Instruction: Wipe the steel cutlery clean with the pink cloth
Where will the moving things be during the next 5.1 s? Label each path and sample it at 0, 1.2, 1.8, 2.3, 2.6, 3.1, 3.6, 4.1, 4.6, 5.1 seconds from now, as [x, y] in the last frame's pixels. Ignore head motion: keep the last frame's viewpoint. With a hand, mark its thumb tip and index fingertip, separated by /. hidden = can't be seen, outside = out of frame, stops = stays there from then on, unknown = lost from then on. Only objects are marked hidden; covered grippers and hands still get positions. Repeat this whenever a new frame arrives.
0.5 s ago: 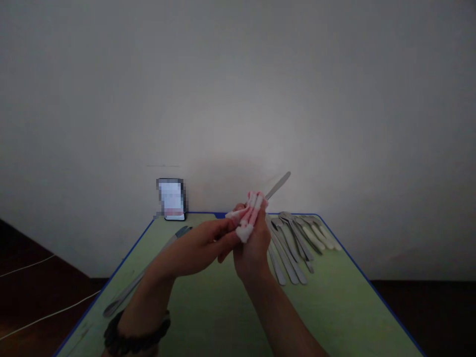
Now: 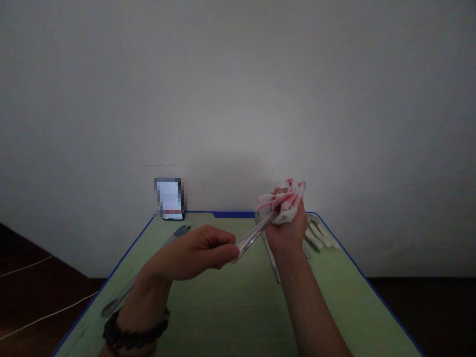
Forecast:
steel table knife: [265, 222] [267, 223] [260, 220] [249, 223] [262, 232] [254, 214] [259, 217] [257, 210] [254, 198] [275, 206]
pink and white cloth: [283, 200] [289, 200] [284, 197] [292, 197] [298, 193] [291, 190] [269, 197] [265, 196] [242, 205] [274, 197]
left hand: [240, 250]/[218, 265] [250, 239]/[222, 267] [241, 241]/[210, 272] [222, 232]/[198, 265] [247, 259]/[218, 285] [235, 235]/[220, 260] [245, 242]/[225, 266] [228, 240]/[231, 256] [236, 234]/[232, 252] [239, 243]/[234, 256]
right hand: [297, 183]/[289, 189] [303, 185]/[292, 188] [298, 181]/[287, 180] [314, 187]/[293, 179] [323, 189]/[302, 177] [309, 176]/[292, 181] [297, 182]/[275, 178] [278, 180]/[254, 188] [253, 192]/[227, 204] [293, 182]/[269, 185]

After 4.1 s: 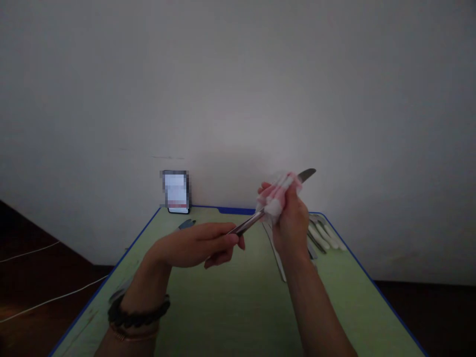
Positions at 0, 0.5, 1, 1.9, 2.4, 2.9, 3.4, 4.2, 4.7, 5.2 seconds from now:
steel table knife: [271, 207] [267, 195] [288, 204] [279, 193] [280, 191] [240, 205] [200, 218] [212, 232] [224, 254] [224, 244]
pink and white cloth: [278, 193] [254, 202] [288, 195] [264, 200] [263, 201] [238, 221] [216, 238] [224, 248] [230, 227] [229, 230]
left hand: [241, 237]/[242, 252] [248, 231]/[243, 249] [251, 240]/[245, 253] [250, 232]/[241, 240] [250, 228]/[238, 239] [224, 204]/[218, 210] [161, 170]/[180, 200] [171, 175]/[186, 222] [216, 192]/[208, 247] [235, 220]/[228, 262]
right hand: [293, 178]/[267, 185] [268, 189]/[239, 200] [309, 181]/[283, 182] [283, 183]/[255, 191] [281, 184]/[254, 190] unknown

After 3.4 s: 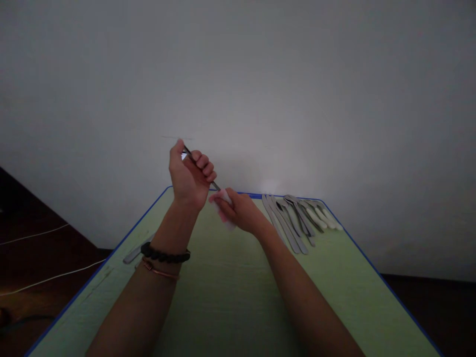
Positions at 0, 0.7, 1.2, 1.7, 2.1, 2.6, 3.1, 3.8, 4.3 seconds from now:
steel table knife: [212, 181] [223, 192] [239, 195] [237, 195] [236, 195] hidden hidden hidden hidden
pink and white cloth: [225, 204] [232, 213] [236, 201] [236, 203] [236, 204] [235, 206] hidden hidden hidden
left hand: [182, 128]/[197, 158] [192, 131]/[205, 172] [234, 141]/[226, 189] [257, 143]/[243, 199] [237, 161]/[232, 186] [252, 154]/[230, 185] [255, 174]/[240, 195] [256, 168]/[242, 190] [264, 160]/[245, 192]
right hand: [217, 199]/[213, 200] [228, 215]/[231, 225] [232, 202]/[227, 195] [233, 202]/[230, 195] [231, 203]/[227, 204] [229, 207]/[226, 208] [230, 205]/[228, 207] [227, 209]/[225, 209] [228, 208]/[226, 206]

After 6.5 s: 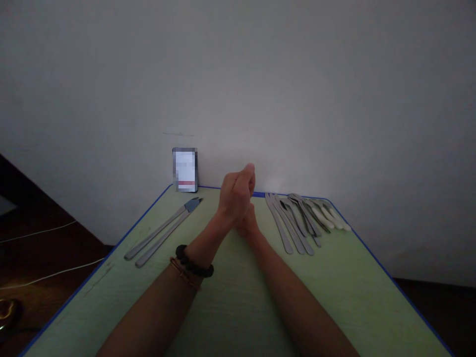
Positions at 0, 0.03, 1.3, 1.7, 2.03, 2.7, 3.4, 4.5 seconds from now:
steel table knife: hidden hidden [225, 190] [235, 194] [229, 193] [232, 195] [224, 185] [247, 183]
pink and white cloth: [232, 228] [232, 228] [241, 204] [250, 220] [252, 213] [249, 219] [258, 203] [257, 207]
left hand: [254, 159]/[243, 187] [250, 158]/[241, 185] [185, 135]/[188, 163] [197, 146]/[193, 170] [176, 147]/[171, 168] [186, 147]/[180, 169] [161, 147]/[161, 169] [228, 163]/[238, 170]

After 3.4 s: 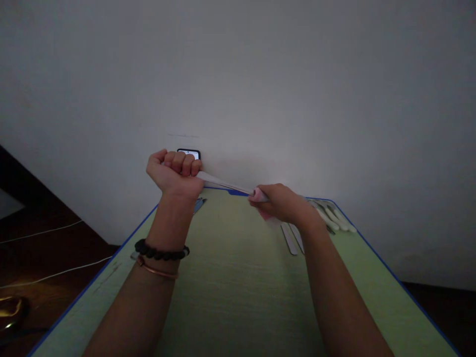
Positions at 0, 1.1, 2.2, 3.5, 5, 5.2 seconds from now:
steel table knife: [229, 185] [252, 183] [267, 195] [268, 192] [278, 207] [270, 206]
pink and white cloth: [263, 203] [262, 208] hidden [286, 178] [297, 174] [279, 177]
left hand: [167, 147]/[167, 168] [233, 164]/[243, 170] [260, 207]/[236, 217] [258, 208]/[238, 225] [267, 217]/[263, 237] [263, 214]/[260, 235]

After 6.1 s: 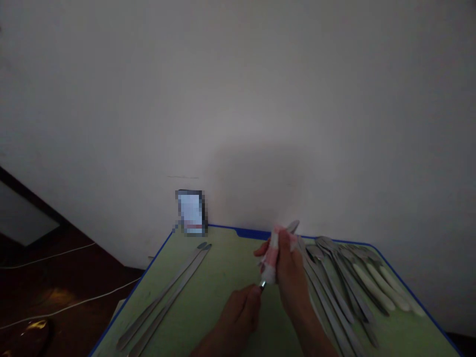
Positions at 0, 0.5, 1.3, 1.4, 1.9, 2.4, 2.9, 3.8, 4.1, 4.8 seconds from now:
steel table knife: [269, 271] [269, 282] [276, 289] [275, 285] [265, 274] [267, 277] [267, 274] [278, 277] [272, 259] [268, 263]
pink and white cloth: [274, 253] [291, 244] [311, 263] [312, 262] [274, 265] [282, 256] [276, 257] [291, 256] [269, 261] [270, 259]
left hand: [260, 284]/[255, 313] [253, 288]/[253, 316] [252, 296]/[251, 324] [248, 290]/[251, 320] [250, 299]/[252, 298] [253, 299]/[250, 301] [256, 298]/[255, 312] [259, 289]/[253, 314] [256, 284]/[249, 309] [256, 284]/[245, 311]
right hand: [285, 230]/[264, 250] [304, 219]/[294, 222] [337, 234]/[312, 242] [338, 234]/[312, 244] [283, 233]/[268, 244] [293, 228]/[280, 235] [285, 230]/[273, 238] [307, 232]/[291, 236] [282, 234]/[269, 245] [278, 232]/[267, 248]

